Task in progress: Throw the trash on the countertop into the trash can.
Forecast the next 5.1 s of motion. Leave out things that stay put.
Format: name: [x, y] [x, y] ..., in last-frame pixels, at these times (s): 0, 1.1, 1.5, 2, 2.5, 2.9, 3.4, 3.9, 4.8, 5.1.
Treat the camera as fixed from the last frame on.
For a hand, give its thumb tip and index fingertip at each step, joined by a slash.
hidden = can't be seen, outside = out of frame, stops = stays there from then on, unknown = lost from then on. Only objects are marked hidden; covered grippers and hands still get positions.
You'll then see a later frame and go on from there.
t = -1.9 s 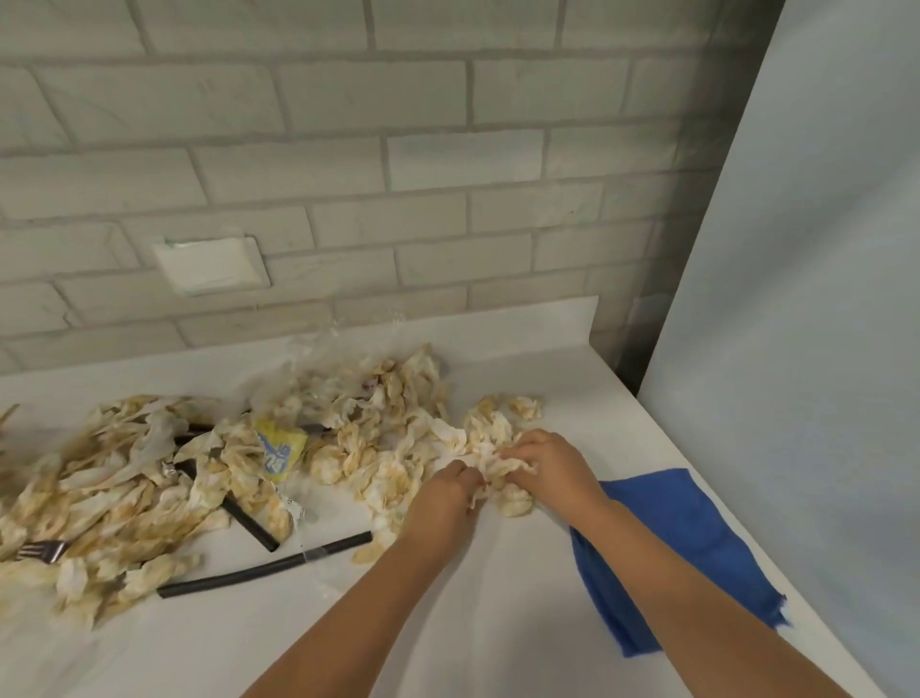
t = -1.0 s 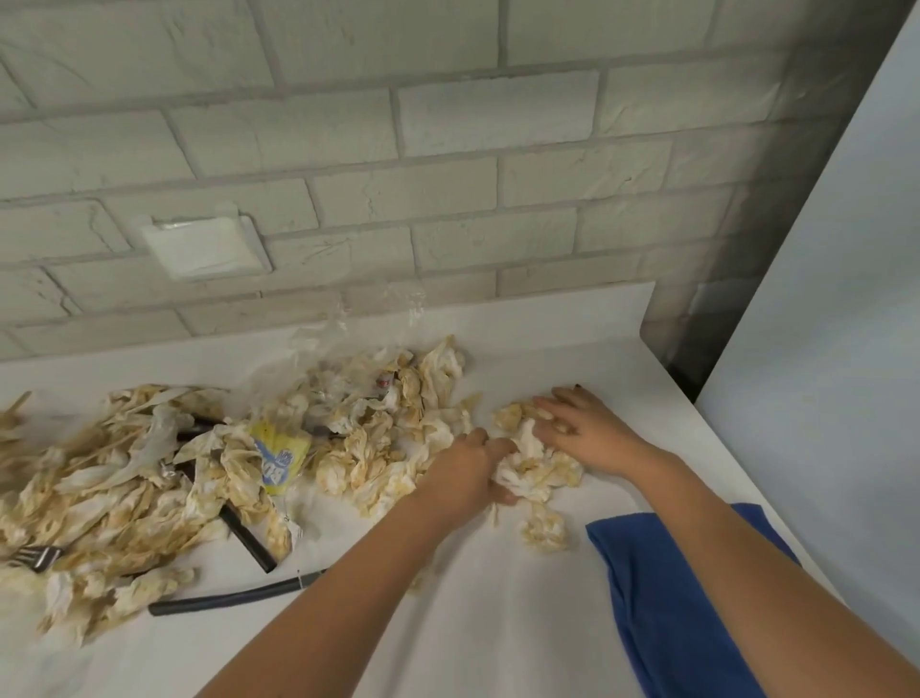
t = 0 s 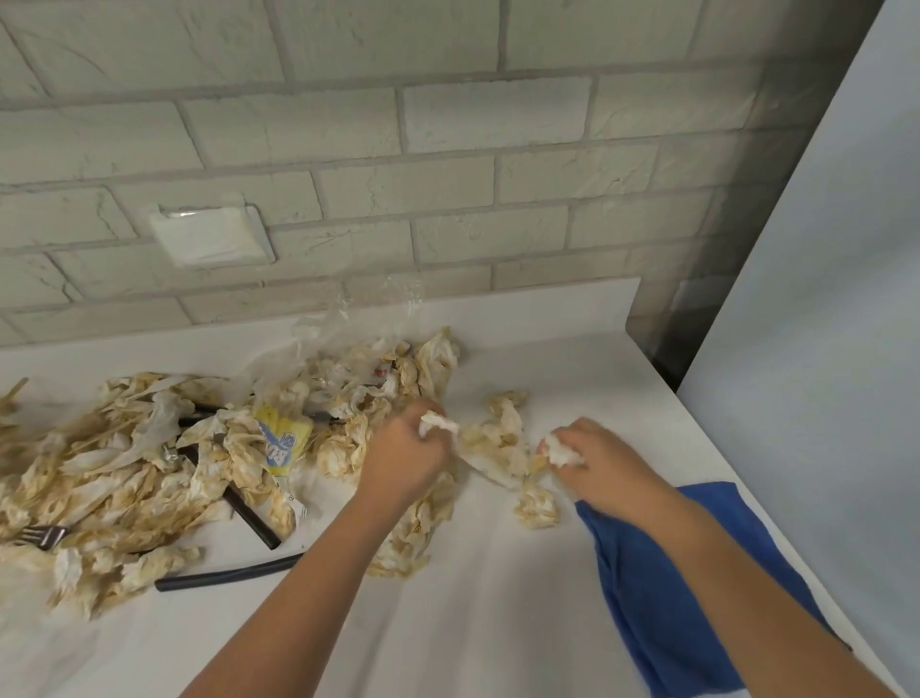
crumpled stained tissue wad: [434, 426] [420, 619] [454, 665] outside outside outside outside outside hidden hidden
crumpled stained tissue wad: [553, 453] [586, 564] outside outside outside outside outside outside hidden hidden
left hand: [437, 427]/[451, 417] [448, 581]/[447, 572] outside/[457, 649] outside outside outside outside outside outside [389, 668]/[402, 641]
right hand: [552, 460]/[538, 443] [551, 585]/[559, 544] outside outside outside outside outside outside outside [484, 651]/[472, 664]

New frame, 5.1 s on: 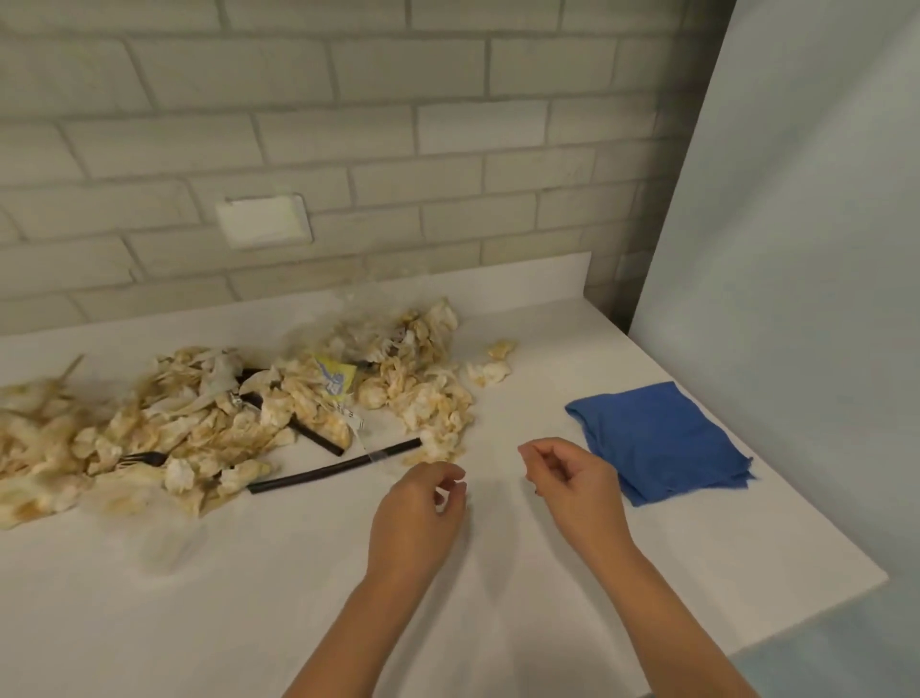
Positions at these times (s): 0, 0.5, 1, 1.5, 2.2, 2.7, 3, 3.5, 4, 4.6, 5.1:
crumpled stained tissue clump: [388, 389] [388, 380] [397, 391] [389, 391] [415, 409] [427, 417] [446, 444] [690, 691] outside outside outside
crumpled stained tissue clump: [436, 413] [434, 406] [485, 370] [473, 365] [476, 390] [484, 417] [511, 459] outside outside outside outside
left hand: [460, 480]/[465, 468] [404, 398]/[408, 375] [404, 399]/[393, 355] [422, 431]/[417, 400] [425, 430]/[414, 412] [446, 409]/[429, 418] [463, 451]/[456, 420] outside/[739, 694] outside outside outside
right hand: [524, 454]/[519, 458] [426, 438]/[426, 405] [482, 376]/[483, 355] [460, 367]/[466, 344] [474, 397]/[477, 388] [496, 438]/[496, 423] [516, 466]/[516, 471] outside outside outside outside

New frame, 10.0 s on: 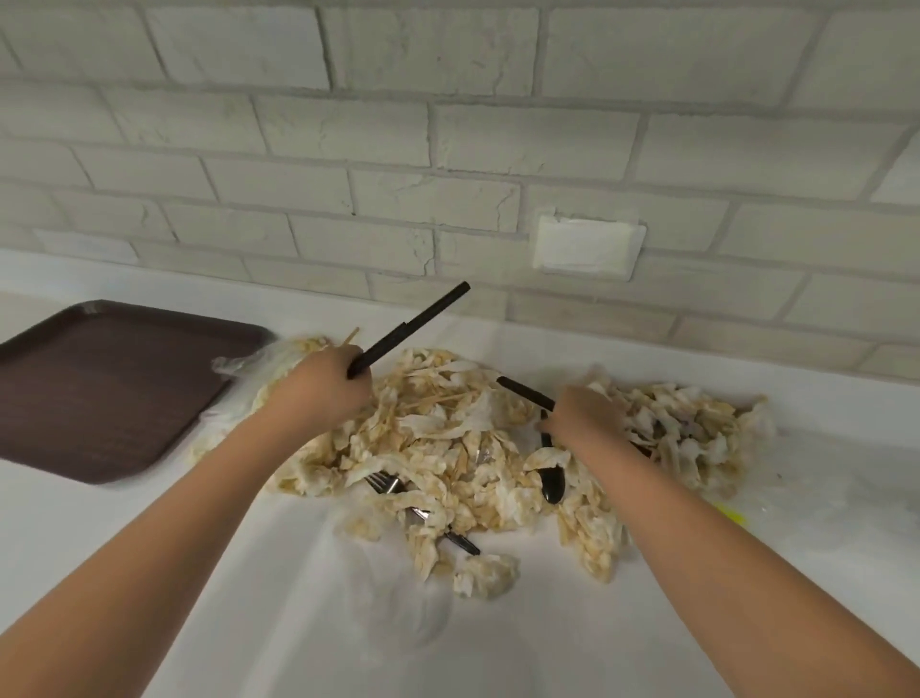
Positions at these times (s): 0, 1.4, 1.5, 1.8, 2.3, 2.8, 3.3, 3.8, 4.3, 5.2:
black straw: [402, 331] [389, 409] [379, 390] [263, 351] [157, 336] [178, 332] [259, 355] outside hidden outside
black straw: [539, 399] [549, 432] [559, 447] [555, 417] [409, 365] [417, 363] [416, 321] outside hidden outside
black straw: [529, 394] [539, 424] [555, 440] [550, 414] [387, 366] [387, 365] [362, 330] hidden hidden outside
black straw: [374, 353] [325, 438] [288, 467] [242, 500] [140, 433] [150, 416] [222, 459] outside hidden outside
black plastic fork: [417, 512] [416, 463] [421, 450] [343, 454] [252, 396] [259, 392] [318, 432] outside hidden hidden
black plastic spoon: [551, 472] [527, 421] [541, 433] [543, 421] hidden hidden hidden outside hidden hidden
left hand: [364, 367]/[362, 380] [380, 448]/[364, 455] [377, 439]/[361, 460] [320, 395]/[311, 407] [219, 360]/[229, 377] [240, 357]/[251, 377] [316, 379]/[323, 409] outside unknown
right hand: [545, 422]/[562, 421] [509, 426]/[516, 448] [519, 444]/[519, 449] [522, 429]/[527, 440] [428, 371]/[426, 379] [428, 382]/[435, 376] [427, 349]/[430, 356] outside unknown

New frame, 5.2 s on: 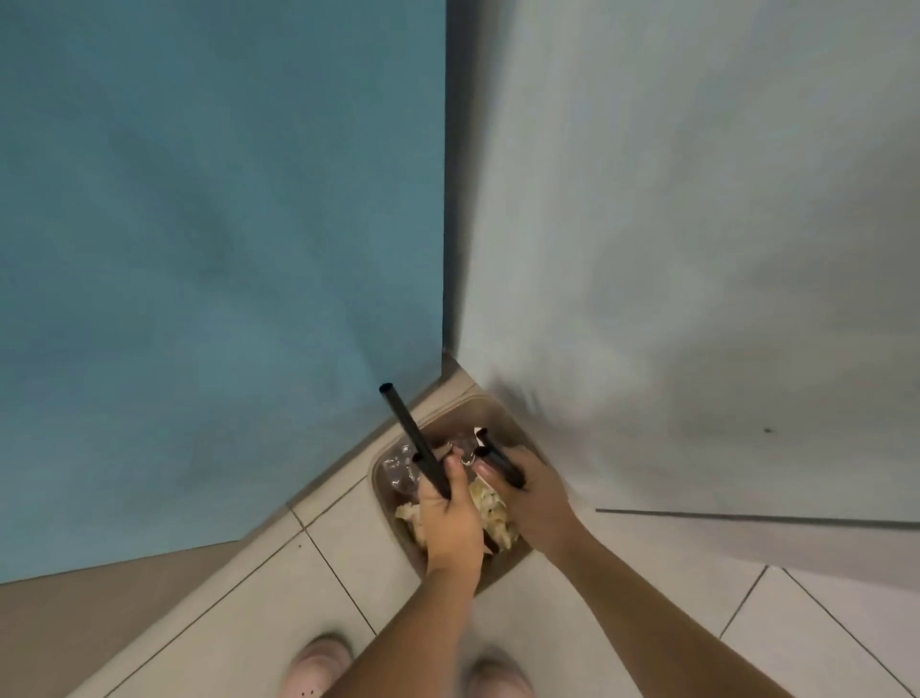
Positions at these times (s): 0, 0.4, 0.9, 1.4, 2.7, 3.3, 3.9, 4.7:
black straw: [414, 436] [438, 487] [439, 477] [414, 500] hidden hidden hidden hidden
black straw: [500, 461] [477, 512] [448, 511] [469, 502] hidden hidden hidden hidden
black straw: [494, 463] [476, 520] [439, 520] [452, 516] hidden hidden hidden hidden
black straw: [430, 474] [442, 517] [414, 504] [418, 528] hidden hidden hidden hidden
left hand: [450, 453]/[459, 454] [467, 519]/[470, 517] [469, 518]/[471, 525] [453, 543]/[461, 532] unknown
right hand: [480, 477]/[478, 467] [485, 520]/[488, 479] [497, 505]/[485, 500] [515, 509]/[496, 484] unknown

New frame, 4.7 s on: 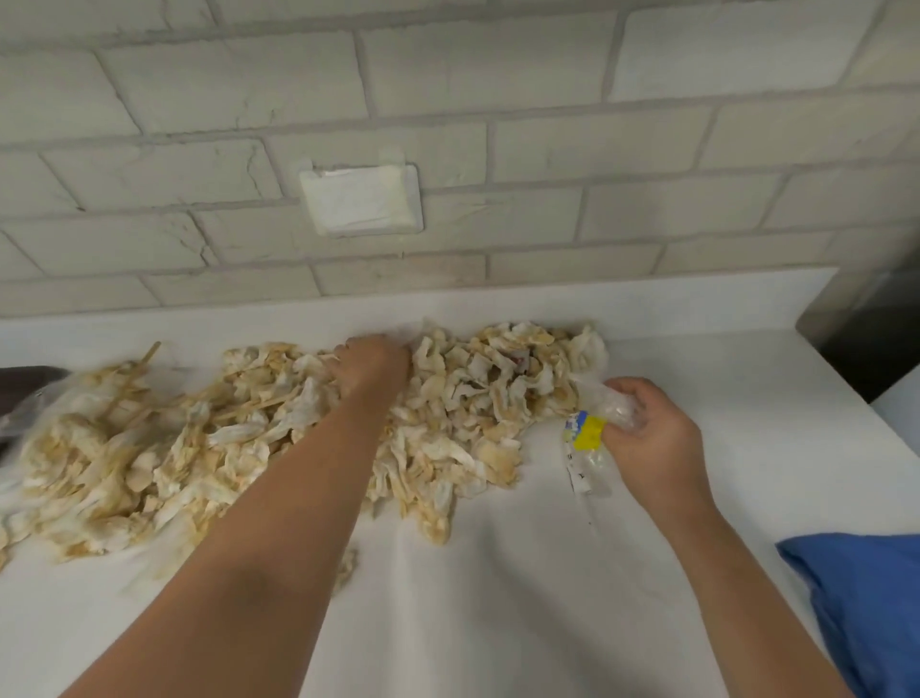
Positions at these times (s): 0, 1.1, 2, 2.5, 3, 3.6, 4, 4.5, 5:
clear wrapper with yellow label: [589, 429] [385, 580] [341, 477] [400, 437] [529, 378] [505, 401] [284, 440] [182, 462] [139, 436]
crumpled clear plastic film: [395, 345] [147, 644] [105, 548] [233, 498] [142, 446] [148, 520] outside outside outside
clear plastic bag: hidden [191, 625] hidden hidden [180, 512] [130, 559] [93, 594] outside outside
left hand: [397, 343]/[367, 350] [263, 649]/[200, 605] [155, 524]/[128, 547] [223, 512]/[232, 489] [197, 455]/[199, 436] [227, 517]/[205, 489] outside outside/[22, 606] outside
right hand: [607, 430]/[600, 390] [365, 564]/[386, 495] [304, 454]/[323, 443] [411, 389]/[414, 378] [518, 356]/[537, 365] [488, 347]/[523, 343] [292, 380]/[296, 363] [168, 423]/[186, 427] [127, 423]/[180, 428]

